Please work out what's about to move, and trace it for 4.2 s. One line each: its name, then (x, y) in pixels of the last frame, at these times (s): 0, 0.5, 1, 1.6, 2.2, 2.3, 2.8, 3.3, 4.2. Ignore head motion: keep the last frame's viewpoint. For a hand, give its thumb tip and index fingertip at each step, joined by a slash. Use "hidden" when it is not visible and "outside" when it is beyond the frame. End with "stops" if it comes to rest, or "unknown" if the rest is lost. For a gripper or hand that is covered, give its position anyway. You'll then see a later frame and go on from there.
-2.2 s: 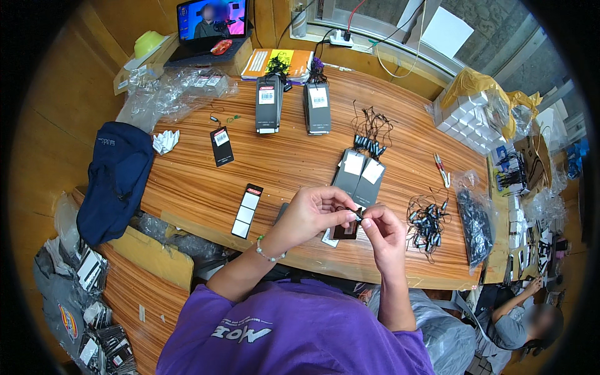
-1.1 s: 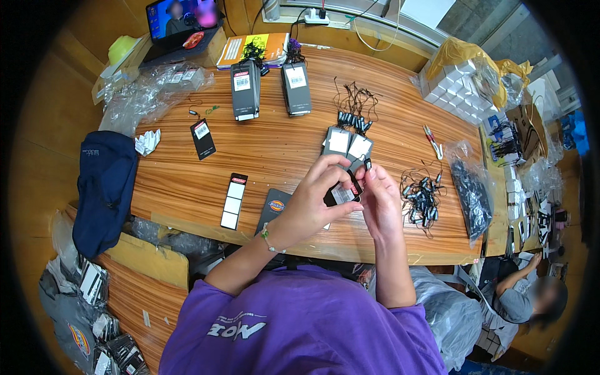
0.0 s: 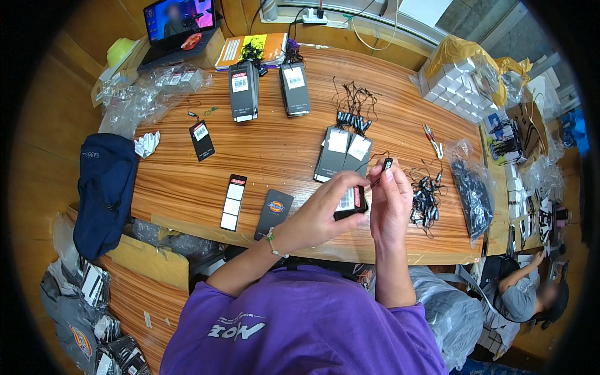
black hang tag set with cord: (348, 202) (358, 229) (336, 155) stops
black Dickies hang tag: (273, 215) (273, 215) (273, 215) (273, 215) (270, 217) (268, 215) (307, 221) (309, 212) (361, 222)
small barcode label: (322, 219) (322, 219) (322, 219) (322, 219) (325, 218) (323, 217) (291, 217) (297, 210) (360, 226)
black cord with plastic seal: hidden hidden hidden hidden hidden hidden hidden (424, 194) (372, 198)
left hand: (365, 217)/(367, 182) (366, 219)/(375, 199) (342, 145)/(342, 128) (294, 194)/(293, 159) (270, 215)/(270, 191) (270, 213)/(269, 196) (287, 216)/(285, 197) (291, 209)/(291, 189) (357, 222)/(362, 217)
right hand: (385, 171)/(373, 175) (407, 160)/(396, 156) (404, 54)/(397, 54) (375, 80)/(377, 72) (328, 219)/(332, 208) (327, 215)/(330, 208) (334, 209)/(342, 198) (416, 193)/(421, 188) (381, 193)/(386, 181)

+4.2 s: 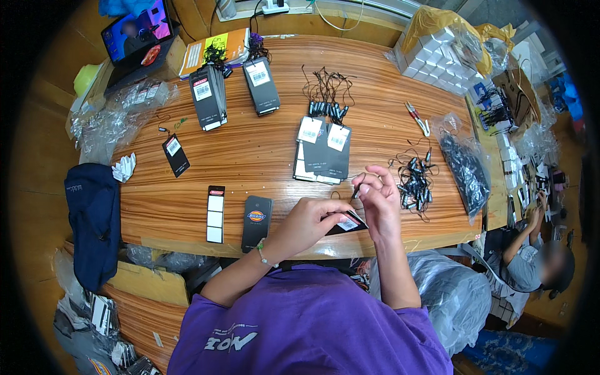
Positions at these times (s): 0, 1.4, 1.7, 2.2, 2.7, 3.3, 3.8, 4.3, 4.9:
black Dickies hang tag: (345, 223) (301, 196) (300, 194) (300, 195) (311, 185) (289, 182) (298, 233) (325, 219) (331, 228)
small barcode label: (348, 221) (302, 192) (302, 189) (302, 187) hidden hidden hidden hidden hidden
black cord with plastic seal: (357, 190) (327, 195) (328, 193) (329, 193) (327, 193) (324, 193) (321, 224) (339, 218) hidden
narrow tag with white panels: (216, 214) (216, 214) (216, 214) (216, 214) (216, 214) (216, 214) (216, 214) (212, 215) (303, 202)
black cord with plastic seal: hidden hidden hidden hidden hidden hidden (305, 246) (343, 224) hidden
left hand: (343, 218)/(349, 211) (297, 193)/(297, 181) (298, 188)/(296, 178) (298, 186)/(296, 178) (305, 195)/(305, 185) (302, 201)/(309, 194) (263, 209)/(262, 177) (216, 200)/(212, 181) (304, 189)/(299, 175)
right hand: (366, 185)/(370, 171) (313, 192)/(319, 194) (314, 187)/(319, 189) (315, 185)/(319, 187) (313, 183)/(314, 187) (324, 183)/(320, 186) (370, 206)/(368, 199) (376, 202)/(378, 184) (330, 196)/(335, 183)

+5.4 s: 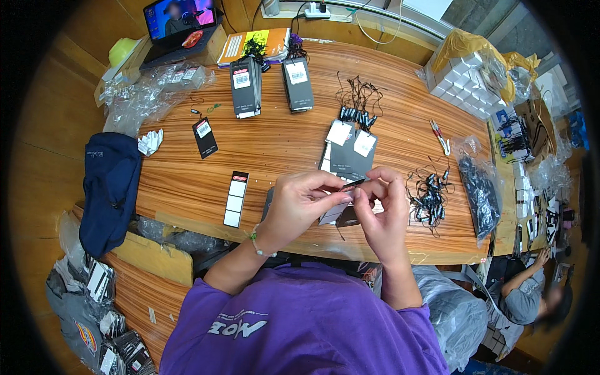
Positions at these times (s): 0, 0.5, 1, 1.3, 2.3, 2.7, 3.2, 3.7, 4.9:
black Dickies hang tag: (348, 217) (349, 220) (345, 226) (355, 209) (335, 217) (340, 207) (340, 203) (341, 204) (353, 214)
small barcode label: hidden hidden hidden hidden hidden (339, 203) hidden hidden (353, 199)
black cord with plastic seal: hidden hidden hidden (361, 191) (354, 198) (343, 202) (339, 189) (345, 191) (384, 158)
narrow tag with white panels: (337, 203) (350, 189) (319, 165) (342, 186) (347, 216) (348, 203) (349, 185) (348, 185) hidden
left hand: (344, 196)/(343, 186) (345, 199)/(347, 192) (345, 206)/(353, 201) (340, 201)/(340, 199) (345, 209)/(354, 194) (352, 213)/(350, 195) (335, 197)/(337, 184) (338, 199)/(341, 188) (351, 201)/(339, 168)
right hand: (359, 191)/(369, 175) (360, 191)/(368, 173) (380, 182)/(374, 183) (423, 171)/(418, 168) (398, 166)/(391, 161) (426, 166)/(420, 160) (365, 194)/(364, 189) (352, 197)/(360, 179) (391, 169)/(373, 181)

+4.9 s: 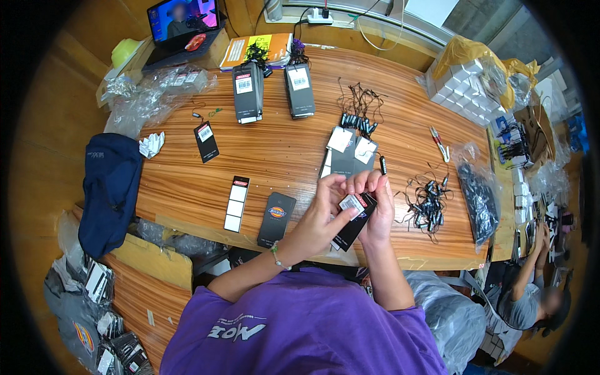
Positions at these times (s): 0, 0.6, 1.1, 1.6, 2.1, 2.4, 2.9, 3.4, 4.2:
black Dickies hang tag: (352, 220) (360, 197) (356, 164) stops
small barcode label: (352, 206) (365, 184) (361, 152) stops
black cord with plastic seal: (383, 166) (389, 158) (388, 122) (372, 129) stops
black Dickies hang tag: (276, 219) (276, 219) (276, 219) (276, 219) (276, 219) (272, 221) (299, 234) (307, 217) (322, 215)
small barcode label: (328, 220) (328, 220) (328, 220) (328, 220) (328, 220) (331, 214) (302, 223) (301, 208) (323, 209)
left hand: (351, 208)/(340, 175) (366, 184)/(372, 166) (360, 152)/(364, 138) (342, 154)/(341, 132) (269, 214)/(269, 188) (275, 220)/(274, 190) (292, 223)/(294, 202) (294, 210)/(291, 189) (317, 210)/(317, 192)
right hand: (390, 177)/(373, 189) (424, 130)/(411, 137) (413, 93)/(403, 97) (374, 87)/(372, 89) (332, 227)/(337, 207) (332, 217)/(339, 205) (330, 215)/(336, 204) (401, 206)/(402, 205) (369, 203)/(369, 201)

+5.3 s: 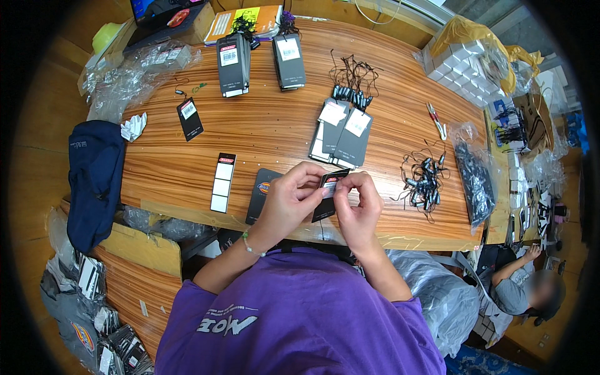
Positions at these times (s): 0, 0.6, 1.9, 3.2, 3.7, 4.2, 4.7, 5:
black Dickies hang tag: (327, 195) (313, 162) (375, 201) (352, 199) (351, 199) (356, 198) (360, 217) (369, 230)
black cord with plastic seal: (349, 194) (340, 184) (417, 197) (358, 174) (358, 174) (377, 190) (368, 185) (363, 183)
narrow tag with white panels: (222, 183) (222, 183) (222, 182) (347, 177) (331, 164) (345, 165) (368, 158) (406, 154)
left hand: (326, 192)/(327, 174) (325, 194)/(339, 188) (225, 179)/(221, 151) (347, 179)/(351, 168) (342, 184)/(350, 176) (346, 190)/(351, 184) (362, 195)/(361, 171) (363, 206)/(372, 188)
right hand: (341, 185)/(345, 184) (350, 185)/(346, 178) (438, 193)/(447, 177) (362, 176)/(361, 177) (366, 176)/(364, 171) (429, 167)/(417, 168) (434, 161)/(421, 161) (429, 178)/(417, 175)

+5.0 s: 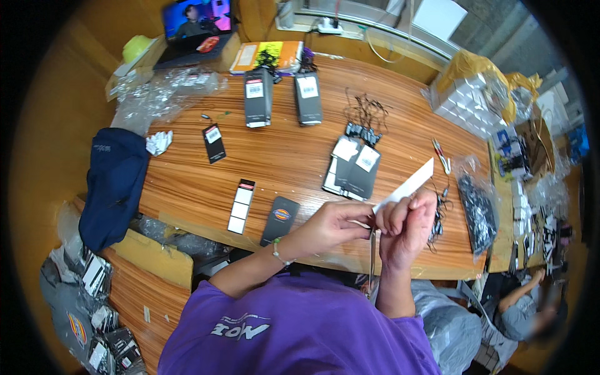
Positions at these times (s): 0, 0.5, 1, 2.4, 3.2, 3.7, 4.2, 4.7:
black Dickies hang tag: (372, 253) (353, 208) (347, 203) (342, 220) (356, 213) (349, 161) (344, 160) (344, 160)
small barcode label: hidden hidden hidden hidden (359, 202) (352, 148) stops
black cord with plastic seal: (369, 212) (363, 208) (344, 197) (347, 201) (391, 172) (383, 123) (362, 132) (362, 132)
narrow tag with white panels: (406, 187) (379, 204) (351, 221) (339, 225) hidden hidden hidden hidden
left hand: (368, 233)/(377, 217) (349, 208)/(361, 198) (345, 207)/(344, 183) (354, 219)/(356, 195) (360, 205)/(367, 184) (352, 155)/(349, 139) (316, 162)/(309, 132) (281, 226)/(283, 195)
right hand: (425, 207)/(415, 205) (391, 205)/(391, 203) (367, 206)/(370, 199) (354, 221)/(344, 218) (407, 158)/(396, 159) (421, 90)/(411, 93) (386, 102)/(385, 102) (340, 232)/(341, 214)

